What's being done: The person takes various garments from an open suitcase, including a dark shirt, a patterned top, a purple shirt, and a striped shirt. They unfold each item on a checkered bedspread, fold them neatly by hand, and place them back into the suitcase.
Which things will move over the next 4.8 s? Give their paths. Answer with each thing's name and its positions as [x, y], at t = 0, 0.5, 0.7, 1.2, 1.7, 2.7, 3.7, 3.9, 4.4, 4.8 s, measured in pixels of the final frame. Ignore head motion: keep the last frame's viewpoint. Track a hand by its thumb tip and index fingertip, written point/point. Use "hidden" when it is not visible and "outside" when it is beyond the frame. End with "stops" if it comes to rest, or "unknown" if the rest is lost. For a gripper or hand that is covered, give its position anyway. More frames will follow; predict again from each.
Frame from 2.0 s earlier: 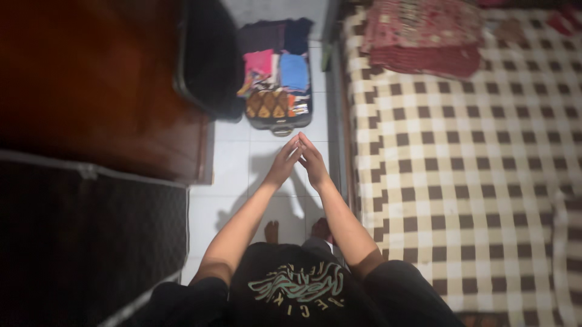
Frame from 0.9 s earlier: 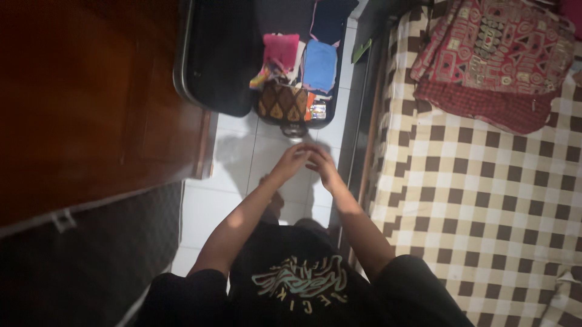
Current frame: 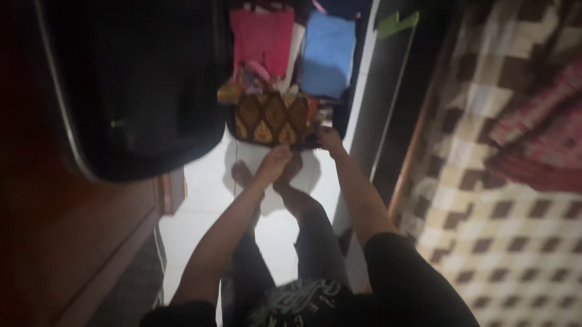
brown and gold batik shirt: [272, 119] [268, 116] [271, 117] [295, 148] [340, 318] outside outside outside outside outside
left hand: [290, 151]/[289, 144] [274, 147]/[271, 140] [276, 164]/[273, 157] [310, 200]/[293, 156] [315, 286]/[342, 276] outside outside outside outside outside
right hand: [318, 128]/[318, 125] [295, 113]/[304, 110] [290, 123]/[296, 120] [296, 174]/[306, 171] outside outside outside outside outside outside

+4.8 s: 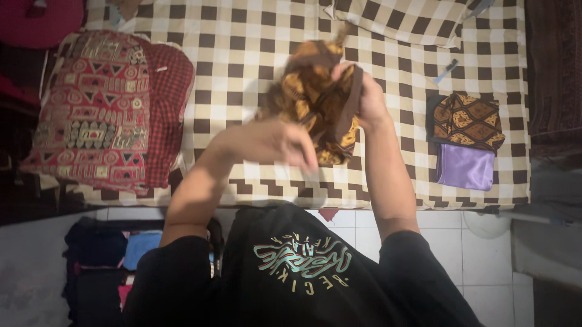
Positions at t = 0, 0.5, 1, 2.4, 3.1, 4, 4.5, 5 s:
brown and gold batik shirt: [314, 100] [343, 131] [350, 171] [300, 113] [293, 98] [305, 139] [306, 123] [312, 105]
left hand: [304, 154]/[314, 151] [341, 138]/[363, 89] [360, 165]/[363, 142] [246, 62]/[244, 60] [266, 145]/[262, 145] [257, 181]/[241, 175] [304, 134]/[299, 107] [304, 126]/[300, 101]
right hand: [356, 68]/[339, 75] [371, 133]/[378, 112] [379, 160]/[377, 150] [373, 64]/[374, 61] [315, 133]/[315, 136] [347, 189]/[351, 188] [372, 130]/[368, 134] [384, 92]/[389, 95]

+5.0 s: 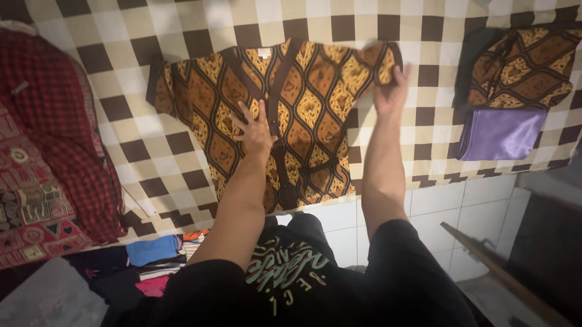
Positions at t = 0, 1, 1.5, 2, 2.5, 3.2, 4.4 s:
brown and gold batik shirt: [280, 118] [281, 139] [282, 142] [251, 139] [236, 132] [247, 143] [279, 145]
left hand: [275, 139]/[262, 100] [327, 67]/[311, 59] [277, 66]/[265, 63] [184, 121]/[175, 125] [215, 144]/[204, 140] [225, 164]/[216, 161] [257, 188]/[246, 184]
right hand: [394, 68]/[402, 63] [317, 115]/[331, 92] [329, 202]/[331, 181] [243, 167]/[242, 153] [136, 118]/[147, 92] [190, 103]/[192, 95] [310, 179]/[313, 176]

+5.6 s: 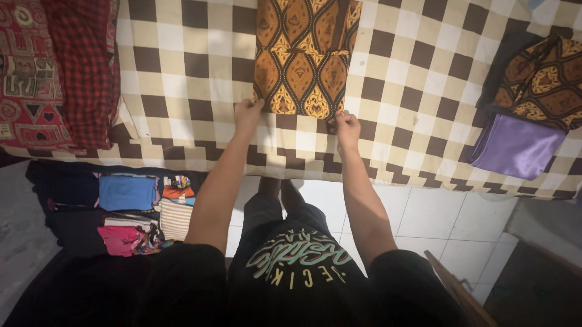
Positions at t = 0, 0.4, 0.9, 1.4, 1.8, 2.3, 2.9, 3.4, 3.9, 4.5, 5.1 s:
brown and gold batik shirt: [303, 56] [298, 84] [310, 36] [308, 42] [304, 37] [304, 37] [314, 50] [472, 82] [570, 146] outside [550, 76]
left hand: [262, 101]/[257, 105] [250, 117]/[246, 111] [269, 10]/[253, 6] [272, 43]/[265, 34] [295, 40]/[288, 9] [294, 41]/[286, 10] [294, 45]/[273, 27] [457, 74]/[452, 65] [544, 138]/[537, 126] [570, 89]/outside [545, 110]/[568, 72]
right hand: [338, 113]/[339, 118] [337, 150]/[329, 134] [352, 46]/[361, 52] [337, 75]/[355, 67] [308, 36]/[320, 10] [329, 43]/[354, 37] [351, 66]/[351, 57] [511, 106]/[515, 93] outside outside [567, 83]/outside

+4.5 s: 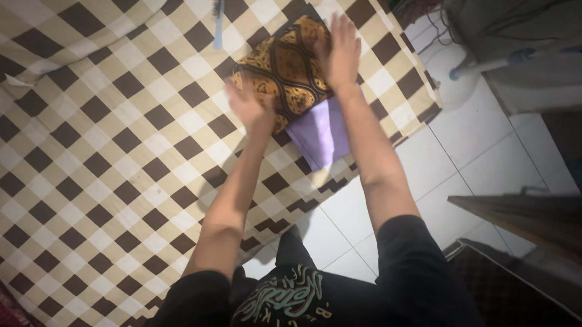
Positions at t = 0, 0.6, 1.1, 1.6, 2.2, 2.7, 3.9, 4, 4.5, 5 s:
left hand: [274, 98]/[243, 76] [295, 111]/[274, 76] [241, 164]/[237, 142] outside outside outside outside outside outside outside
right hand: [318, 48]/[333, 18] [284, 82]/[299, 44] [244, 148]/[246, 126] outside outside outside outside outside outside outside

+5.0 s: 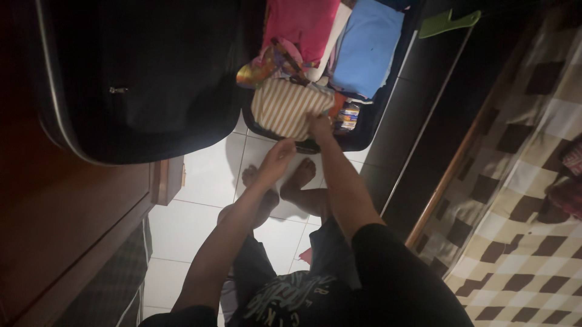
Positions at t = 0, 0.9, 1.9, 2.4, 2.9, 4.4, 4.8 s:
tan and white striped shirt: [289, 109] [516, 298] outside hidden outside outside outside
left hand: [294, 150]/[294, 141] [468, 294]/[468, 256] outside outside outside outside outside
right hand: [309, 112]/[313, 115] [518, 326]/[480, 275] outside outside outside outside outside

